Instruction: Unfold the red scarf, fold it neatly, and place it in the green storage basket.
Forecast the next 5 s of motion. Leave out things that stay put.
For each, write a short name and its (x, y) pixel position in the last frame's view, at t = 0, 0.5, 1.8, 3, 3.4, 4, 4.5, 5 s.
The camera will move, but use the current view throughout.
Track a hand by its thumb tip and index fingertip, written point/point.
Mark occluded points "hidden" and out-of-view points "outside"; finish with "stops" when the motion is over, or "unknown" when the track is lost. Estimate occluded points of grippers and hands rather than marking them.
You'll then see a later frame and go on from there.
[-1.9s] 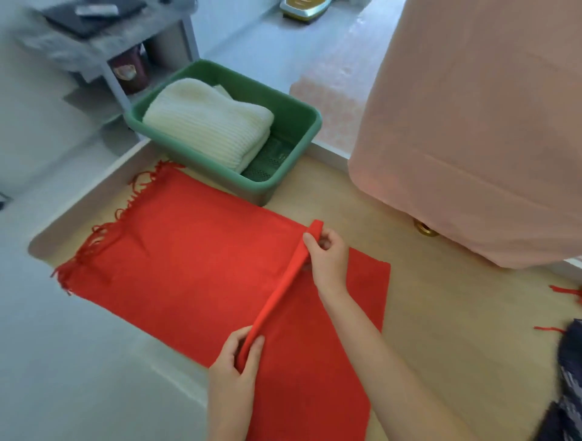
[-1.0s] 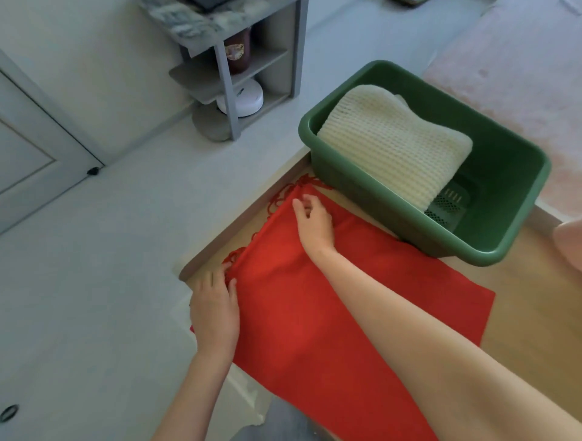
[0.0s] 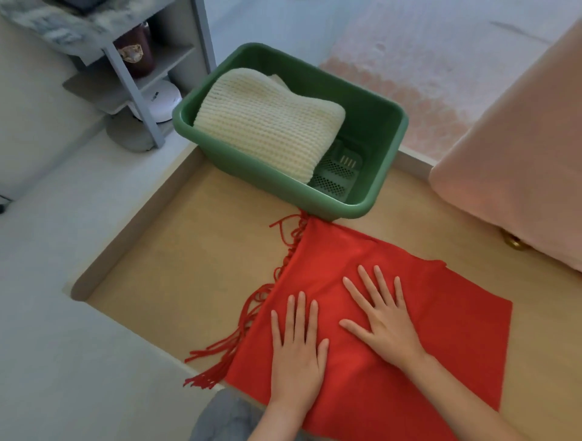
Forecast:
red fringed scarf: (368, 332) (475, 387) (471, 374) (451, 371) (456, 379) (467, 379) (474, 386) (477, 386)
left hand: (322, 340)/(309, 304) (423, 381)/(406, 340) (457, 337)/(458, 310) (464, 334)/(462, 306) (464, 334)/(462, 306) (466, 335)/(464, 306) (467, 335)/(464, 307) (475, 383)/(467, 348)
right hand: (341, 318)/(347, 279) (453, 346)/(447, 309) (502, 333)/(514, 309) (550, 379)/(551, 374) outside/(580, 408) (568, 435)/outside outside outside

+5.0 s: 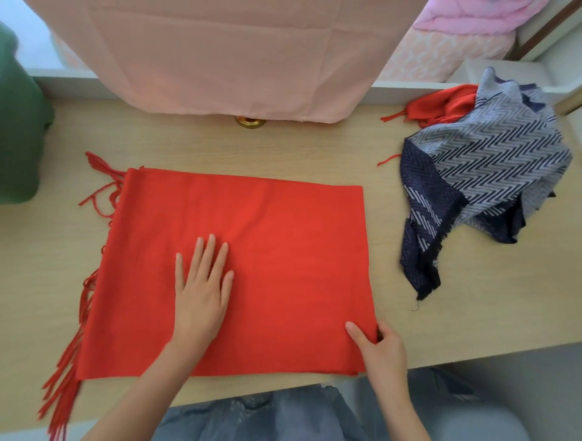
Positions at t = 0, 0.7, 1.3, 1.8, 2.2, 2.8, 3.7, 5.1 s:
red fringed scarf: (232, 273) (234, 272) (232, 272) (240, 278) (239, 281) (239, 282) (242, 279) (175, 288)
left hand: (227, 272)/(222, 244) (288, 334)/(287, 293) (305, 338)/(309, 330) (310, 349)/(310, 343) (254, 289)/(248, 257) (276, 250)/(267, 219) (284, 247)/(276, 216) (158, 332)/(152, 311)
right hand: (349, 321)/(355, 323) (334, 366)/(363, 321) (363, 352)/(374, 332) (375, 370)/(386, 336) (379, 366)/(383, 332) (325, 278)/(333, 247) (349, 221)/(368, 196) (160, 159)/(163, 159)

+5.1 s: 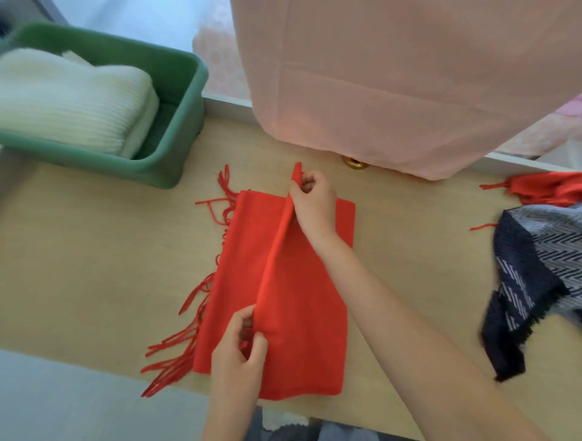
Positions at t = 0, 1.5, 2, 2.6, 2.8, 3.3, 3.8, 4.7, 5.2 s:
red fringed scarf: (282, 296) (272, 284) (271, 285) (271, 270) (275, 243) (283, 237) (280, 243) (143, 99) (76, 77)
left hand: (260, 330)/(266, 311) (255, 252)/(251, 223) (212, 385)/(225, 348) (211, 315)/(220, 311) (231, 221)/(234, 212) (275, 260)/(276, 231) (252, 238)/(233, 209) (101, 117)/(60, 93) (32, 91)/outside
right hand: (292, 183)/(296, 184) (292, 232)/(307, 206) (302, 419)/(297, 359) (319, 324)/(315, 316) (332, 223)/(330, 225) (302, 241)/(315, 217) (313, 250)/(330, 220) (167, 45)/(137, 12) (96, 29)/(64, 2)

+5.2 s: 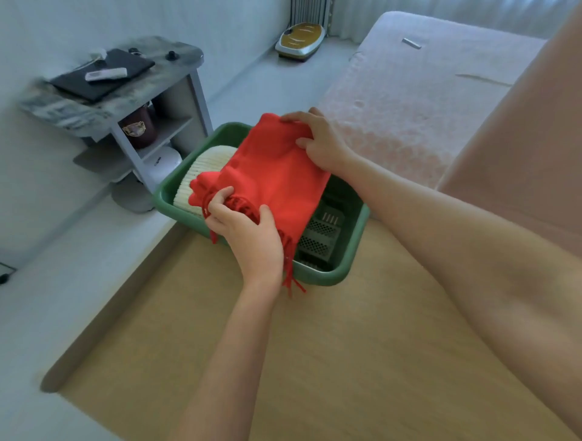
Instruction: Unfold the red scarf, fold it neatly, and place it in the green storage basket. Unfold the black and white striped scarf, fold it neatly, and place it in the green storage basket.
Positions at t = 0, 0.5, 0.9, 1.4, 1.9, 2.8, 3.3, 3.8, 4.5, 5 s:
red fringed scarf: (268, 177) (217, 174) (225, 178) (223, 171) stops
black and white striped scarf: outside outside outside outside outside outside outside outside outside (428, 389)
left hand: (264, 204)/(233, 185) (211, 194)/(169, 182) (228, 188)/(202, 176) (318, 212)/(313, 192) outside outside outside outside outside (219, 426)/(201, 385)
right hand: (304, 145)/(285, 122) (251, 145)/(249, 125) (221, 170)/(230, 143) (326, 194)/(317, 176) outside outside outside (576, 428)/(538, 396) (376, 432)/(391, 389) (222, 372)/(258, 316)

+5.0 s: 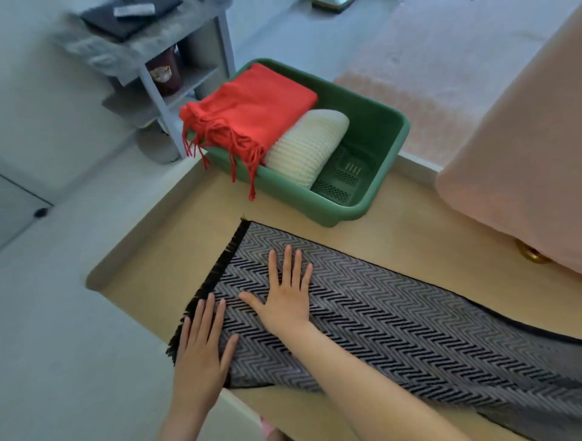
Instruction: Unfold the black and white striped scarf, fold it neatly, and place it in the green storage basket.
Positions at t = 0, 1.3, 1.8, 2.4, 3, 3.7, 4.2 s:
black and white striped scarf: (427, 341) (419, 376) (465, 429) outside outside outside outside
left hand: (235, 335)/(220, 302) (296, 344)/(290, 307) (302, 346)/(291, 316) (443, 420)/(430, 372) outside outside outside
right hand: (241, 290)/(275, 249) (396, 394)/(428, 374) (464, 429)/(494, 399) outside outside outside outside

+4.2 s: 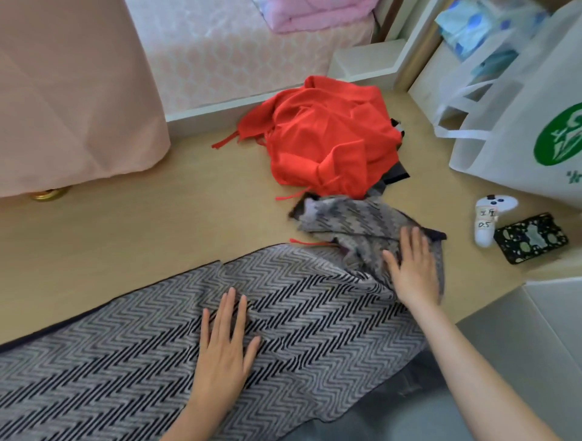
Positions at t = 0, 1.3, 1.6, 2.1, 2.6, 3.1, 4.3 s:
black and white striped scarf: (236, 341) (261, 322) (280, 315) (276, 315) (248, 331) (247, 335) (172, 373)
left hand: (258, 331)/(240, 296) (292, 310)/(280, 276) (316, 310)/(307, 278) (310, 277)/(311, 260) (316, 282)/(309, 271) (336, 287)/(343, 277) (131, 376)/(146, 335)
right hand: (387, 251)/(408, 228) (367, 330)/(372, 293) (439, 261)/(458, 239) (437, 249)/(437, 235) (395, 281)/(410, 270) (372, 279)/(375, 279) (171, 306)/(106, 317)

